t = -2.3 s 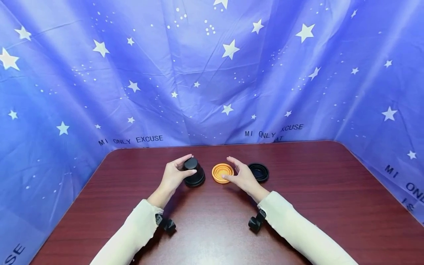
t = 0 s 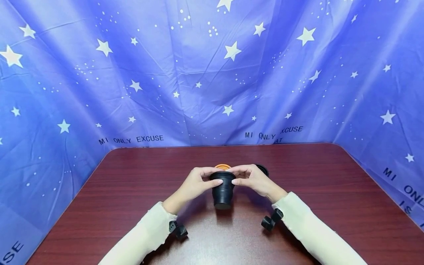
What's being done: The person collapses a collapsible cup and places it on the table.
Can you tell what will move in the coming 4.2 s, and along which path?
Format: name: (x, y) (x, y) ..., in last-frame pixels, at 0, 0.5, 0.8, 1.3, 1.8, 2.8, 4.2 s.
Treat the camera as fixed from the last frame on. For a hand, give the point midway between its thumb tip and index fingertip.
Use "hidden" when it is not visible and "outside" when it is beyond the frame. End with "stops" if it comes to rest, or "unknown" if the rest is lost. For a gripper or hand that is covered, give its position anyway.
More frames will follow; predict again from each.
black collapsible cup: (223, 188) (223, 186) (223, 186) (225, 182) (228, 176) (222, 183) (222, 182)
left hand: (226, 178) (225, 176) (225, 175) (225, 170) (223, 167) (224, 171) (225, 171)
right hand: (232, 178) (231, 176) (231, 176) (232, 172) (234, 166) (227, 177) (228, 175)

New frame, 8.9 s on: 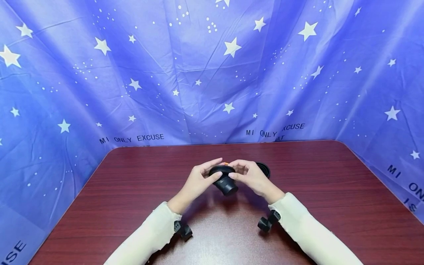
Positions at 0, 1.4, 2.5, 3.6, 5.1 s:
black collapsible cup: (224, 180) (224, 176) (223, 176) (223, 171) (224, 179)

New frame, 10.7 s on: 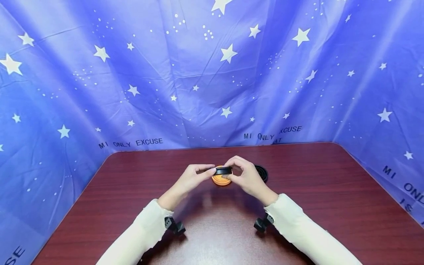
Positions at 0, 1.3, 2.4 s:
black collapsible cup: (224, 171) (210, 175) (192, 177)
left hand: (218, 169) (211, 175) (191, 174)
right hand: (226, 173) (217, 176) (254, 170)

